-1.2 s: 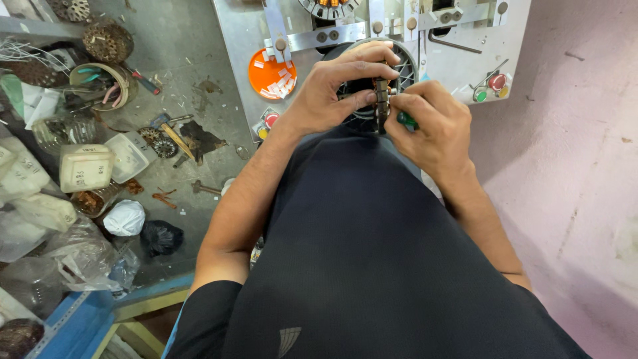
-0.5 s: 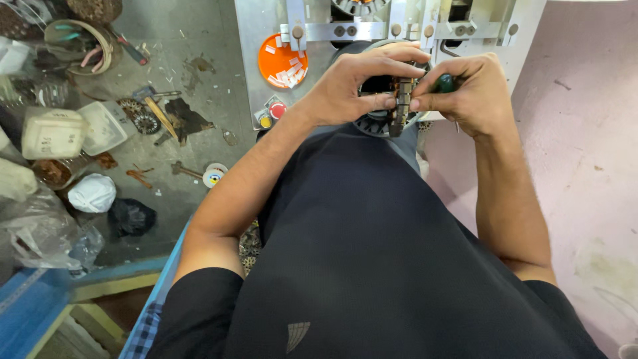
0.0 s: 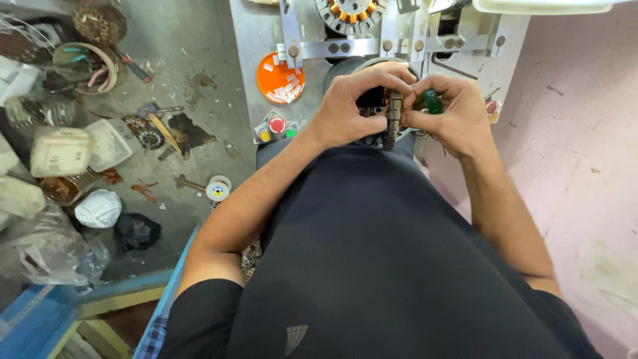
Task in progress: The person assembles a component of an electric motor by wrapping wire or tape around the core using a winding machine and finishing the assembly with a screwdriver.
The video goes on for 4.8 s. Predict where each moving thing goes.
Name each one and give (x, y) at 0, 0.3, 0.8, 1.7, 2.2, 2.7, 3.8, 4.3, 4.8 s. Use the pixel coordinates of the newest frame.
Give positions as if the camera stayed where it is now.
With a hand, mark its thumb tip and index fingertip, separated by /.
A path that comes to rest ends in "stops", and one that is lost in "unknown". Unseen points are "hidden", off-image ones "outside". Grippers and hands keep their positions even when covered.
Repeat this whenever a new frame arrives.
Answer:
green-handled screwdriver: (432, 101) (481, 79) (434, 77) hidden hidden (433, 73) stops
copper-wound stator with shaft: (394, 114) (380, 104) stops
left hand: (387, 116)/(405, 89) (367, 87)/(388, 56) outside (356, 56)/(365, 23) (377, 109)/(404, 61) (412, 159)/(412, 148) (319, 53)/(319, 44) (372, 42)/(376, 35) (348, 26)/(349, 18)
right hand: (401, 117)/(407, 103) (460, 88)/(462, 59) (434, 89)/(447, 65) outside (405, 85)/(413, 58) (440, 142)/(431, 136) (385, 107)/(394, 102) (398, 87)/(396, 90) (372, 55)/(369, 66)

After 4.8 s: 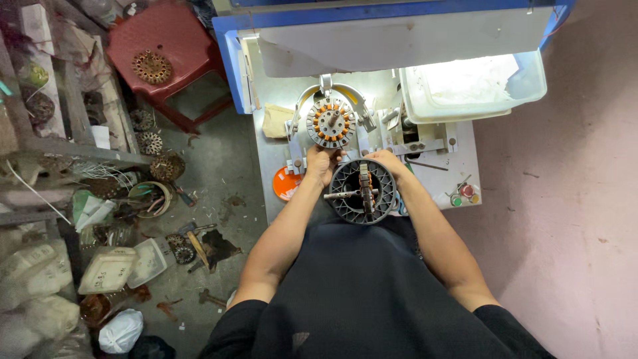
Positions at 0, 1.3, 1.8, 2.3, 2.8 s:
left hand: (337, 143)/(337, 138) (328, 145)/(326, 132) (327, 143)/(324, 131) (327, 145)/(320, 129) (325, 142)/(315, 128)
right hand: (356, 158)/(356, 166) (337, 167)/(330, 163) (334, 169)/(325, 164) (332, 172)/(328, 166) (332, 168)/(345, 171)

